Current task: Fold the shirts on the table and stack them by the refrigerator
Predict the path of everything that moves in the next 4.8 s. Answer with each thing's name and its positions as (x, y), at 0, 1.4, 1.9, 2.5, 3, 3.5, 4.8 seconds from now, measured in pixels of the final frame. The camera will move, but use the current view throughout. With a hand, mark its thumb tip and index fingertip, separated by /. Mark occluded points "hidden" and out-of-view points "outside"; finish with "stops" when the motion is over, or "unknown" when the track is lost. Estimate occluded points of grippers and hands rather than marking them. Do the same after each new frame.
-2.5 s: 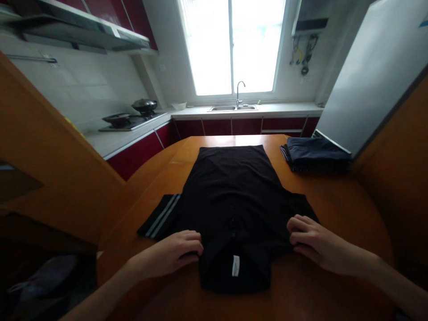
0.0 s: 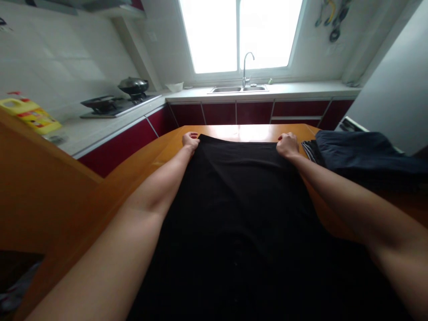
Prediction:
left hand: (200, 141)/(198, 135) (199, 138)/(198, 132) (191, 166)/(189, 165) (172, 207)/(169, 209) (174, 202)/(171, 194) (227, 178)/(228, 166) (228, 150)/(226, 144)
right hand: (280, 142)/(279, 140) (282, 136)/(283, 133) (246, 156)/(246, 150) (224, 184)/(226, 174) (225, 188)/(227, 174) (229, 177)/(230, 166) (257, 152)/(259, 145)

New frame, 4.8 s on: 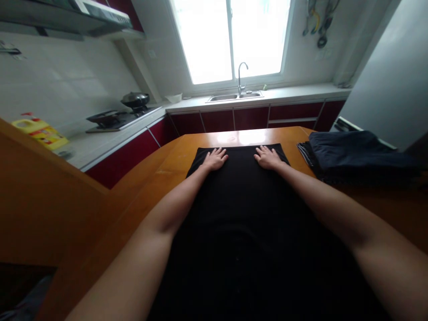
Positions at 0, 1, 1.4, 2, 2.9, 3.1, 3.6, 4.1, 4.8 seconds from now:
black polo shirt with striped sleeve: (239, 226) (239, 226) (239, 226) (239, 226) (242, 254) (244, 266) (244, 266) outside (242, 244)
left hand: (227, 156)/(225, 150) (239, 224)/(244, 199) (244, 312)/(252, 262) outside/(263, 286) outside outside outside outside (192, 164)/(190, 166)
right hand: (255, 155)/(257, 149) (246, 206)/(238, 189) (257, 276)/(253, 238) (326, 226)/(318, 209) unknown

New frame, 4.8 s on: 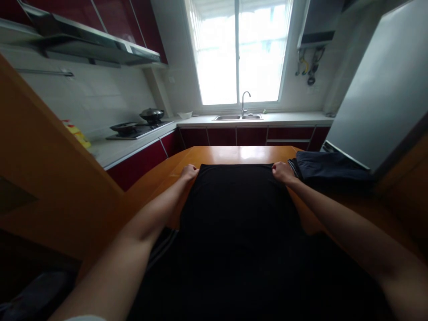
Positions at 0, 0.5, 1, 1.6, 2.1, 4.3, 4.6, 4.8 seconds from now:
black polo shirt with striped sleeve: (239, 239) (240, 235) (239, 232) (240, 237) (240, 237) (236, 238) (236, 237) (237, 228)
left hand: (200, 170)/(198, 172) (203, 165)/(202, 166) (206, 164)/(204, 161) (219, 170)/(211, 166) (219, 170)/(212, 165) (206, 164)/(205, 164) unknown
right hand: (273, 170)/(272, 171) (275, 166)/(276, 166) (272, 161)/(273, 161) (265, 166)/(272, 161) (258, 186)/(259, 177) (273, 160)/(273, 165) (271, 157)/(271, 162) (265, 158)/(269, 160)

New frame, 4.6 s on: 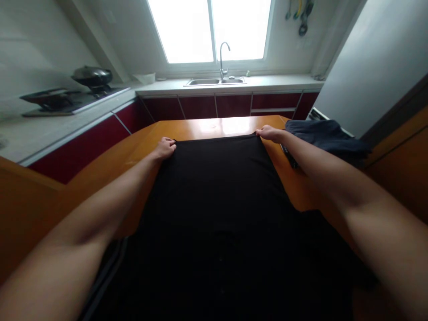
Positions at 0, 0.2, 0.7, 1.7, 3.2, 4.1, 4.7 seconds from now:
black polo shirt with striped sleeve: (219, 223) (221, 213) (224, 204) (224, 204) (230, 207) (229, 209) (228, 210)
right hand: (256, 131)/(256, 137) (250, 133)/(254, 135) (227, 177)/(225, 163) (233, 255)/(226, 227) (234, 256)/(226, 235) (198, 245)/(194, 234) (186, 238)/(186, 236)

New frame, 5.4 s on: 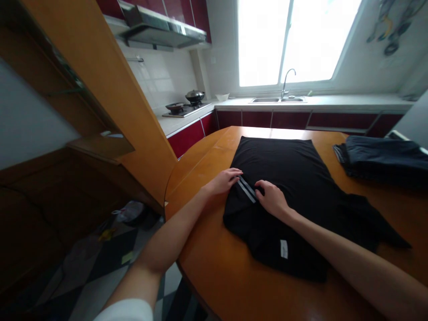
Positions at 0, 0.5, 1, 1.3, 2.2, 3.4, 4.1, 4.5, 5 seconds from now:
left hand: (239, 180)/(244, 175) (237, 217)/(246, 199) (220, 217)/(225, 219) (228, 193)/(230, 196) (247, 186)/(243, 175) (240, 177)/(245, 171) (237, 172)/(243, 168) (249, 187)/(253, 177) (235, 167)/(238, 161)
right hand: (257, 190)/(255, 187) (253, 194)/(246, 186) (256, 190)/(251, 185) (255, 194)/(249, 185) (255, 197)/(246, 186) (255, 198)/(246, 186) (255, 197)/(246, 186) (255, 187)/(250, 185) (338, 179)/(332, 177)

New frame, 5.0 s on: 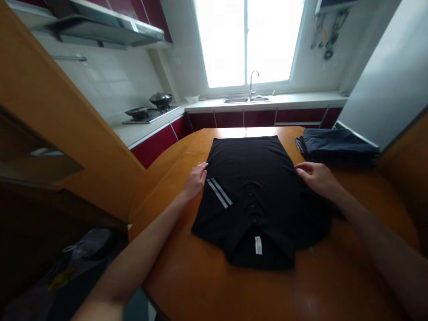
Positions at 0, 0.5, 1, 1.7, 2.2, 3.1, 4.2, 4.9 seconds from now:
left hand: (206, 173)/(210, 165) (234, 199)/(236, 186) (233, 199)/(236, 185) (255, 190)/(258, 182) (282, 193)/(283, 186) (274, 191)/(280, 183) (283, 195)/(288, 188) (273, 187)/(278, 185)
right hand: (299, 170)/(294, 169) (321, 186)/(325, 185) (319, 192)/(324, 189) (316, 176)/(319, 175) (309, 170)/(304, 169) (301, 170)/(297, 173) (307, 168)/(299, 168) (299, 172)/(295, 172)

